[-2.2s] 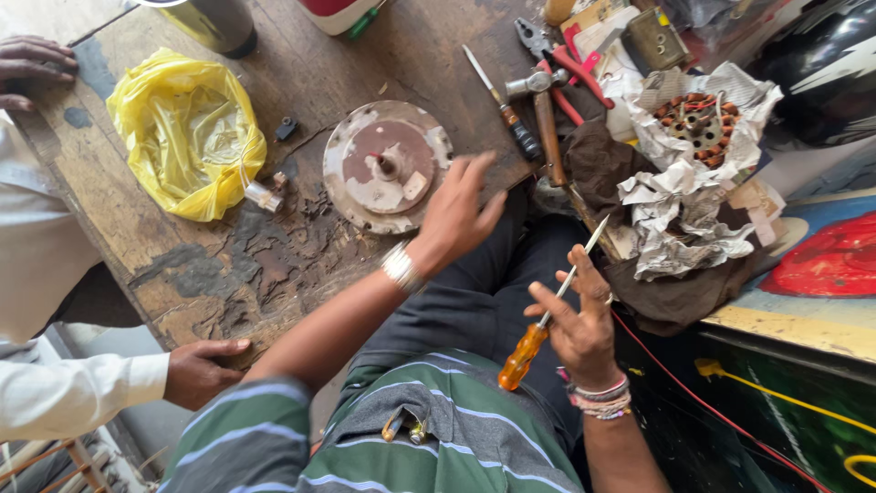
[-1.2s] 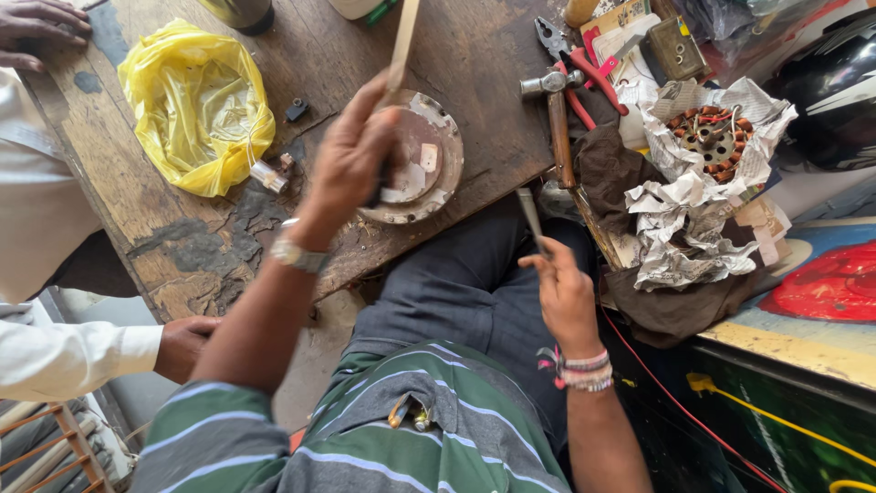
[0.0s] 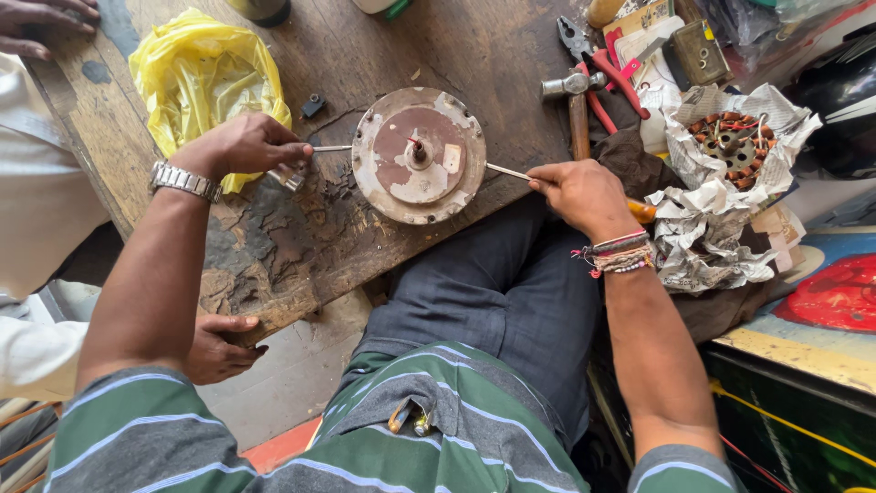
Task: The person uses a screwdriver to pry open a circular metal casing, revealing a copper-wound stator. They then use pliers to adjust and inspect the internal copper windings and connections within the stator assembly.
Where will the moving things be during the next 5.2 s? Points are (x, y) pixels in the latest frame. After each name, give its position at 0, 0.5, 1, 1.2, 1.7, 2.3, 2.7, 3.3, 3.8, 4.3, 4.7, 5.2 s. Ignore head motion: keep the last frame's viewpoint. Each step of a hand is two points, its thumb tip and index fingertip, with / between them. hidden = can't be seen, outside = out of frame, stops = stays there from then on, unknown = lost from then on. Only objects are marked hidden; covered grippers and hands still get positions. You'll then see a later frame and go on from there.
orange-handled screwdriver: (572, 190) (573, 193) (575, 199) (575, 200) (573, 192) (584, 175) (578, 185) (567, 175) (515, 181) (498, 195) (498, 189) (503, 196)
black-handled screwdriver: (281, 151) (284, 147) (279, 158) (281, 156) (274, 153) (266, 147) (272, 152) (263, 145) (262, 142) (264, 158) (319, 183) (318, 177)
left hand: (311, 152)/(303, 165) (313, 145)/(311, 151) (309, 157)/(301, 178) (317, 155)/(309, 175) (328, 159)/(312, 177) (340, 159)/(308, 175) (339, 160)/(316, 182) (327, 157)/(296, 164) (329, 153)/(300, 156) (304, 171)/(292, 177) (349, 162)/(353, 169) (355, 171)/(348, 156)
right hand: (530, 183)/(532, 173) (534, 184)/(536, 174) (536, 192)/(539, 183) (536, 193)/(539, 184) (536, 190)/(540, 181) (536, 180)/(536, 181) (531, 182)/(534, 175) (513, 174)/(517, 175) (484, 183)/(491, 172) (468, 186)/(480, 167) (469, 182)/(482, 158) (470, 188)/(482, 157)

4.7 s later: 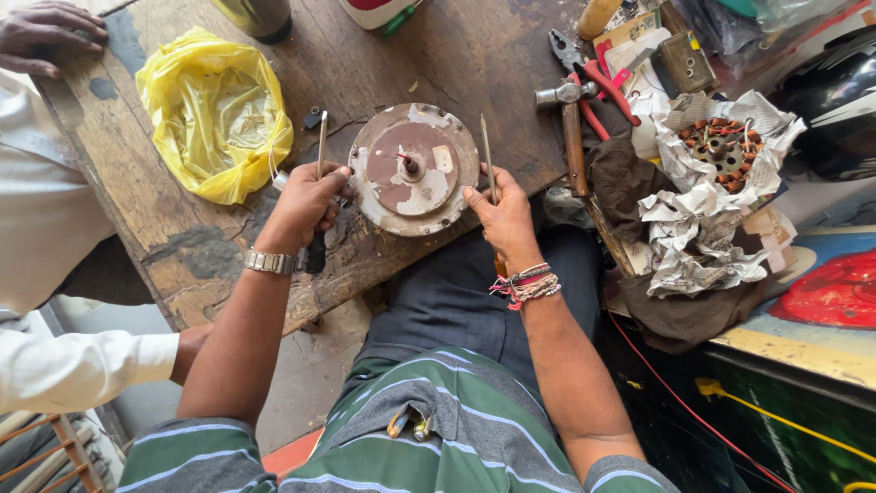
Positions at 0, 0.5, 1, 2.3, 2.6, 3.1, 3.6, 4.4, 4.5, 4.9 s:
orange-handled screwdriver: (493, 196) (498, 202) (532, 163) (543, 272) (535, 296) (526, 170) (509, 104) (516, 100) stops
black-handled screwdriver: (319, 192) (314, 189) (258, 135) (430, 228) (511, 252) (497, 151) (498, 98) stops
round metal casing cover: (413, 168) (411, 170) (396, 109) (269, 98) stops
copper-wound stator in round metal housing: hidden hidden (412, 174) (412, 174) (412, 174) (412, 174) (412, 157) (432, 135) stops
left hand: (347, 173)/(351, 180) (353, 181)/(346, 167) (310, 117)/(303, 103) (446, 205)/(451, 208) (531, 255)/(515, 216) (417, 273)/(417, 251) (403, 245)/(334, 193) (426, 210)/(365, 148) stops
right hand: (464, 190)/(477, 166) (466, 196)/(477, 165) (480, 161)/(497, 114) (510, 293)/(522, 270) (501, 309)/(518, 292) (496, 190)/(510, 171) (521, 137)/(517, 120) (513, 152)/(515, 136) (518, 152)/(520, 137) (522, 150)/(523, 139)

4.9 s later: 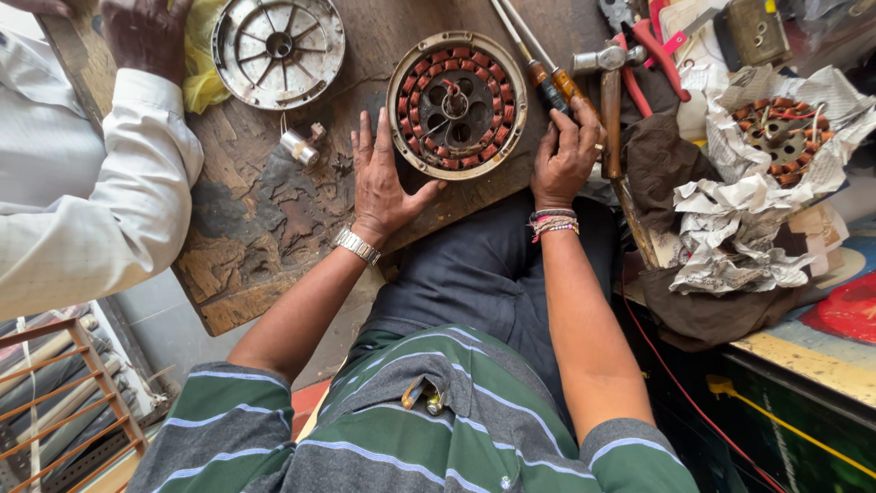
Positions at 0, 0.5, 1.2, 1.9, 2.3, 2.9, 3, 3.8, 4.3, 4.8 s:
right hand: (552, 122)/(555, 111) (553, 124)/(554, 112) (547, 136)/(550, 116) (532, 133)/(534, 126) (536, 130)/(537, 121) (464, 180)/(464, 166) (468, 176)/(470, 165) (455, 181)/(466, 150) (453, 187)/(457, 153) (455, 191)/(460, 160)

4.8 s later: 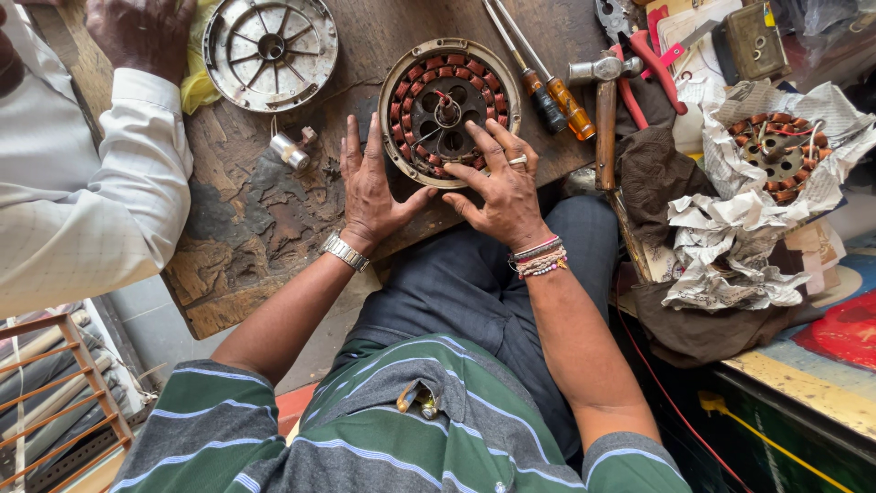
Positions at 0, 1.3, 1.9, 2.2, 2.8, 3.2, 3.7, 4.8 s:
left hand: (435, 191)/(371, 115) (436, 191)/(371, 116) (435, 190)/(403, 126) (436, 191)/(403, 126) (435, 191)/(402, 125) (434, 188)/(383, 118) (434, 188)/(369, 114) (429, 198)/(379, 120)
right hand: (445, 200)/(450, 168) (489, 154)/(506, 124) (494, 154)/(495, 137) (489, 168)/(488, 158) (481, 173)/(482, 164) (507, 152)/(510, 131) (519, 145)/(518, 129) (523, 146)/(523, 121)

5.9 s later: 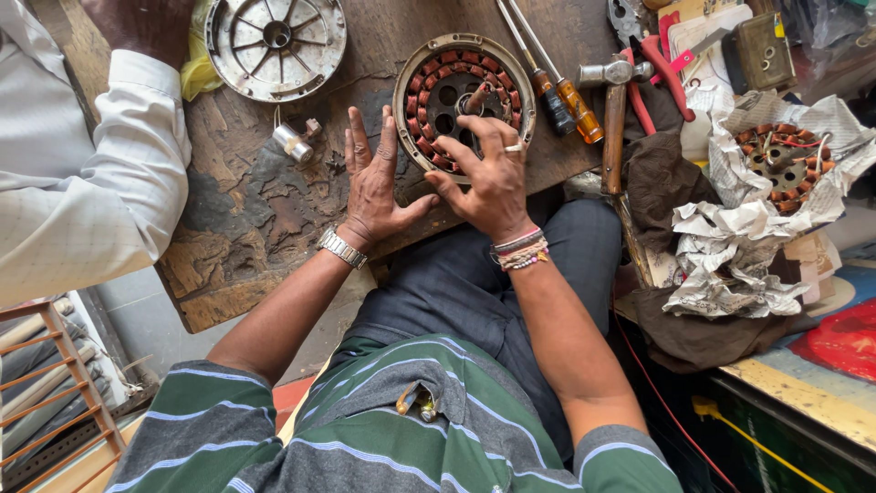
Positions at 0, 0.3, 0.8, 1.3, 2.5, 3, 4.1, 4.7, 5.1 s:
left hand: (436, 198)/(388, 115) (434, 199)/(388, 116) (436, 199)/(388, 116) (435, 199)/(389, 114) (433, 194)/(388, 115) (436, 196)/(381, 111) (438, 191)/(387, 113) (441, 183)/(416, 123) (445, 188)/(420, 123)
right hand: (427, 176)/(443, 141) (407, 176)/(434, 141) (410, 178)/(444, 118) (408, 182)/(434, 142) (414, 182)/(443, 134) (434, 178)/(451, 140) (547, 127)/(550, 114) (489, 145)/(506, 127) (472, 160)/(484, 159)

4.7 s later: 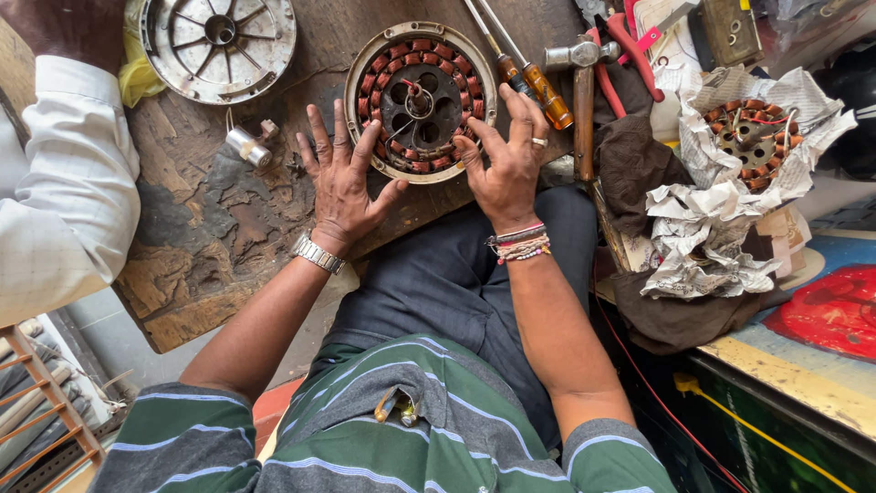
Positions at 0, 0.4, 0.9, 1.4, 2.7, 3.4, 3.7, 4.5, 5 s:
left hand: (408, 180)/(377, 119) (412, 185)/(380, 119) (412, 183)/(380, 120) (412, 184)/(379, 119) (410, 183)/(354, 112) (409, 183)/(375, 116) stops
right hand: (454, 139)/(471, 119) (437, 156)/(450, 154) (515, 141)/(494, 116) (488, 120)/(484, 128) (456, 150)/(459, 139) (432, 167)/(439, 144) (436, 159)/(443, 143) (621, 17)/(632, 16) (620, 11)/(640, 22)

